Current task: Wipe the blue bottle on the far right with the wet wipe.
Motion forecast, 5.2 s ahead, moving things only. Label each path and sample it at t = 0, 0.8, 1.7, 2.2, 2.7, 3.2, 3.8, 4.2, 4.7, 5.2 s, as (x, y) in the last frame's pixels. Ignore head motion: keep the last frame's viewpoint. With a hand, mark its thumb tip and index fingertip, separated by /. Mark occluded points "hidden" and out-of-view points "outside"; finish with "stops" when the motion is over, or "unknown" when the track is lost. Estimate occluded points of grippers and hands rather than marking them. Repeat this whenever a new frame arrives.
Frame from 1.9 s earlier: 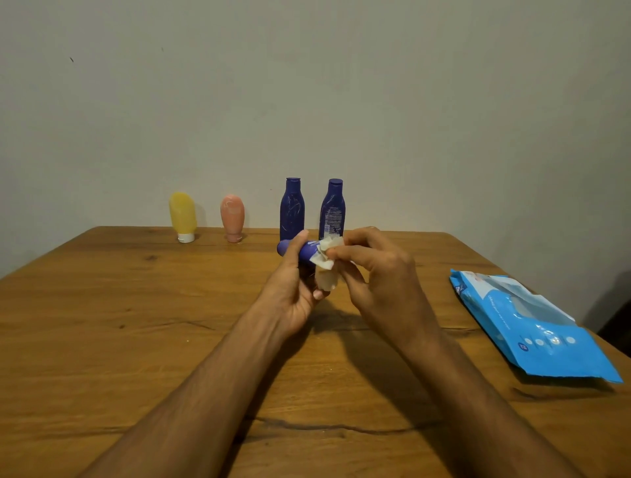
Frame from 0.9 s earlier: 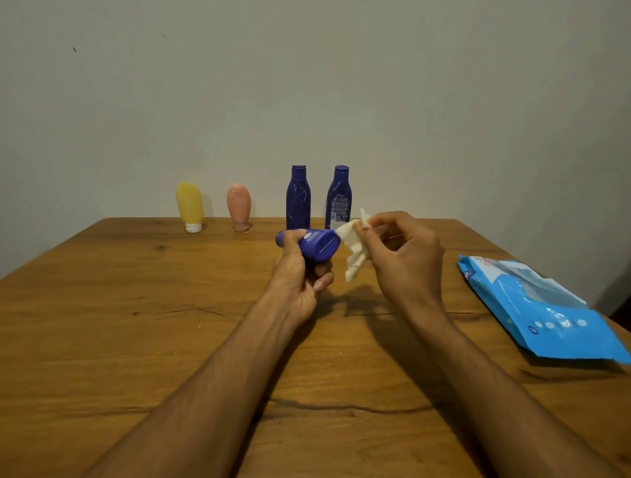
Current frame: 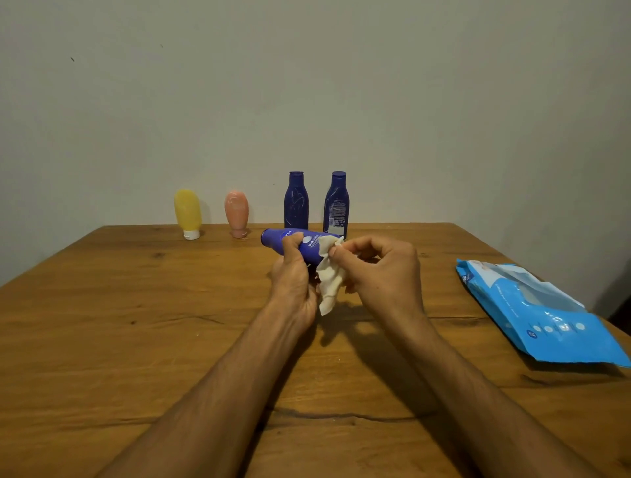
blue Nivea bottle with droplet logo: (303, 243) (299, 243) (301, 245) (317, 248) (334, 260) (355, 274) (341, 252) (333, 254) (332, 251) (328, 259)
white wet wipe: (329, 270) (320, 284) (319, 262) (356, 239) (346, 258) (353, 238) (391, 222) (358, 241) (377, 233) (350, 244)
left hand: (306, 235)/(320, 246) (299, 227)/(312, 251) (309, 236)/(320, 251) (317, 234)/(332, 245) (328, 225)/(357, 246) (379, 243)/(374, 249) (364, 268)/(349, 228) (350, 271)/(339, 231) (352, 268)/(340, 234) (344, 274)/(338, 234)
right hand: (334, 246)/(340, 247) (320, 268)/(321, 262) (325, 261)/(327, 244) (362, 230)/(364, 218) (353, 248)/(350, 239) (356, 240)/(356, 226) (397, 202)/(398, 184) (363, 238)/(363, 218) (388, 219)/(389, 197) (354, 238)/(354, 224)

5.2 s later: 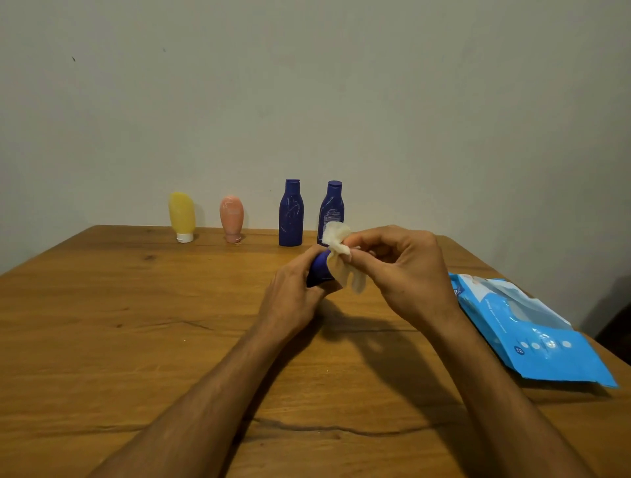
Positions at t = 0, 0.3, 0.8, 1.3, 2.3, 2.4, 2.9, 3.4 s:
blue Nivea bottle with droplet logo: (319, 268) (322, 268) (324, 263) (326, 267) (330, 261) (326, 260) (326, 269) (342, 289)
white wet wipe: (341, 255) (347, 250) (358, 248) (358, 261) (383, 256) (385, 239) (344, 261) (335, 269)
left hand: (336, 284)/(331, 244) (335, 283)/(334, 244) (336, 281)/(331, 246) (332, 283)/(333, 248) (342, 283)/(336, 257) (342, 283)/(331, 259) (346, 278)/(339, 256) (353, 294)/(353, 275)
right hand: (345, 249)/(346, 235) (346, 244)/(352, 227) (356, 235)/(362, 209) (360, 243)/(355, 234) (390, 240)/(390, 232) (395, 223)/(397, 211) (354, 249)/(353, 232) (344, 274)/(333, 259)

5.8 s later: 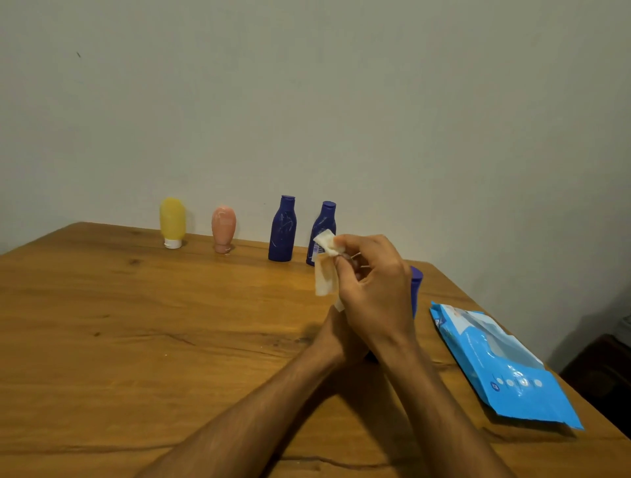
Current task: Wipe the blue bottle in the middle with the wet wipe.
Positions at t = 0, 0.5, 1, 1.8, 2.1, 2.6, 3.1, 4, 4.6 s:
blue bottle with white back label: (320, 232) (320, 232) (320, 232) (293, 235) (266, 256) (276, 287) (276, 286) (268, 273) (260, 269)
white wet wipe: (326, 262) (298, 264) (326, 261) (304, 247) (278, 254) (279, 265) (273, 266) (253, 303) (269, 323)
right hand: (335, 255)/(337, 234) (315, 250)/(318, 238) (334, 262)/(342, 257) (314, 243)/(325, 227) (289, 247)/(293, 228) (282, 267)/(285, 248) (275, 263)/(277, 244) (253, 304)/(254, 290) (270, 316)/(266, 301)

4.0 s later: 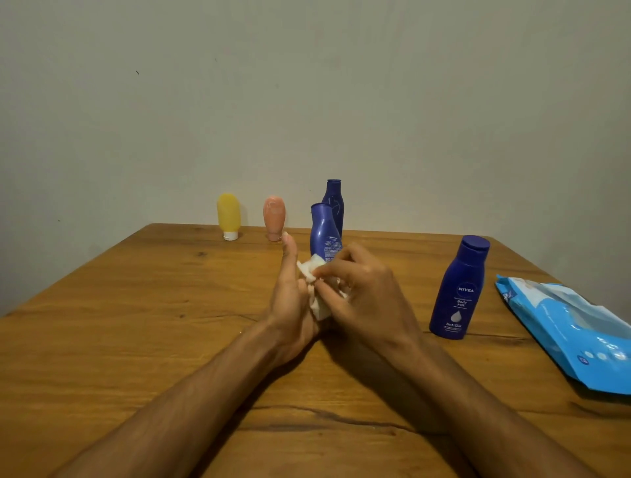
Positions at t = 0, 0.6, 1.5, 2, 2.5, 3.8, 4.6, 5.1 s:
blue bottle with white back label: (325, 253) (317, 250) (313, 264) (310, 269) (310, 271) (338, 263) (343, 263) (343, 280)
white wet wipe: (314, 282) (331, 300) (334, 278) (332, 287) (329, 280) (358, 263) (352, 270) (350, 256)
left hand: (293, 234)/(350, 255) (329, 252)/(334, 257) (315, 253)/(328, 261) (312, 256)/(324, 266) (315, 256)/(329, 265) (338, 258)/(351, 253) (347, 269)/(342, 237) (363, 295)/(347, 237)
right hand: (315, 282)/(314, 270) (331, 293)/(326, 280) (336, 284)/(338, 267) (332, 280)/(331, 261) (329, 276)/(335, 260) (364, 253)/(360, 238) (351, 266)/(345, 241) (349, 289)/(345, 258)

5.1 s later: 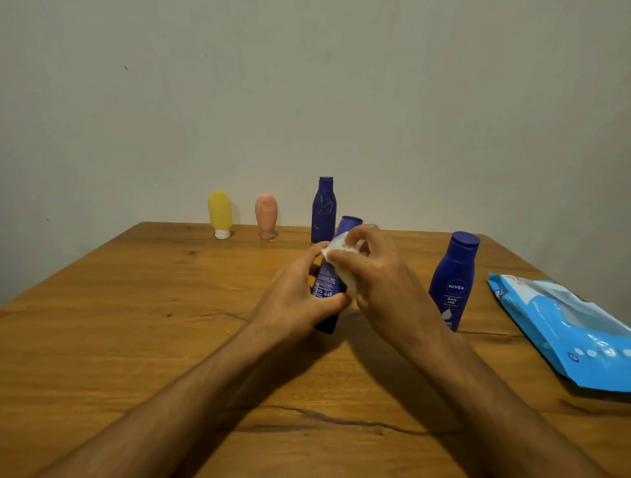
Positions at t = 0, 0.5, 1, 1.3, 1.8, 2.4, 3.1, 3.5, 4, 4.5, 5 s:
blue bottle with white back label: (332, 277) (327, 267) (338, 284) (316, 246) (329, 254) (319, 245) hidden hidden (330, 258) (327, 256) (340, 288)
white wet wipe: (339, 253) (342, 263) (352, 247) (322, 274) (341, 268) (329, 291) (355, 254) (328, 292) (353, 272) (347, 265) (355, 242)
left hand: (352, 292)/(336, 235) (324, 276)/(347, 254) (343, 294)/(354, 268) (312, 248)/(329, 244) (329, 260)/(340, 246) (312, 249)/(324, 253) unknown
right hand: (338, 286)/(334, 255) (343, 258)/(341, 236) (356, 249)/(354, 226) (321, 269)/(316, 247) (339, 253)/(341, 233) (320, 274)/(315, 255) (360, 233)/(362, 214) (320, 279)/(316, 259) (347, 256)/(346, 239) (351, 246)/(350, 230) (364, 234)/(364, 215)

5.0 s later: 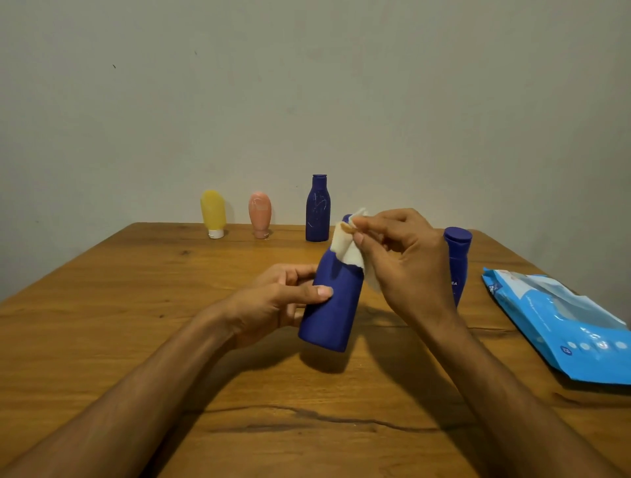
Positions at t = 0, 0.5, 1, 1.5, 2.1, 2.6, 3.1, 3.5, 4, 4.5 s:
blue bottle with white back label: (334, 286) (305, 248) (318, 247) (298, 245) (312, 255) (321, 273) (330, 285) (328, 284) (332, 277) (316, 274)
white wet wipe: (348, 239) (316, 274) (345, 262) (322, 291) (329, 277) (327, 266) (314, 266) (314, 264) (337, 252) (330, 273)
left hand: (328, 292)/(346, 275) (306, 256)/(322, 247) (313, 252)/(328, 236) (299, 246)/(302, 241) (317, 263)/(317, 249) (330, 282)/(319, 250) (340, 296)/(338, 263) (340, 295)/(339, 260) (344, 281)/(334, 249) (325, 240)/(341, 253)
right hand: (357, 231)/(357, 211) (319, 268)/(314, 250) (344, 242)/(345, 222) (322, 278)/(317, 260) (330, 261)/(329, 245) (334, 269)/(329, 253) (334, 291)/(328, 269) (333, 287)/(325, 267) (342, 264)/(338, 243) (332, 277)/(323, 260)

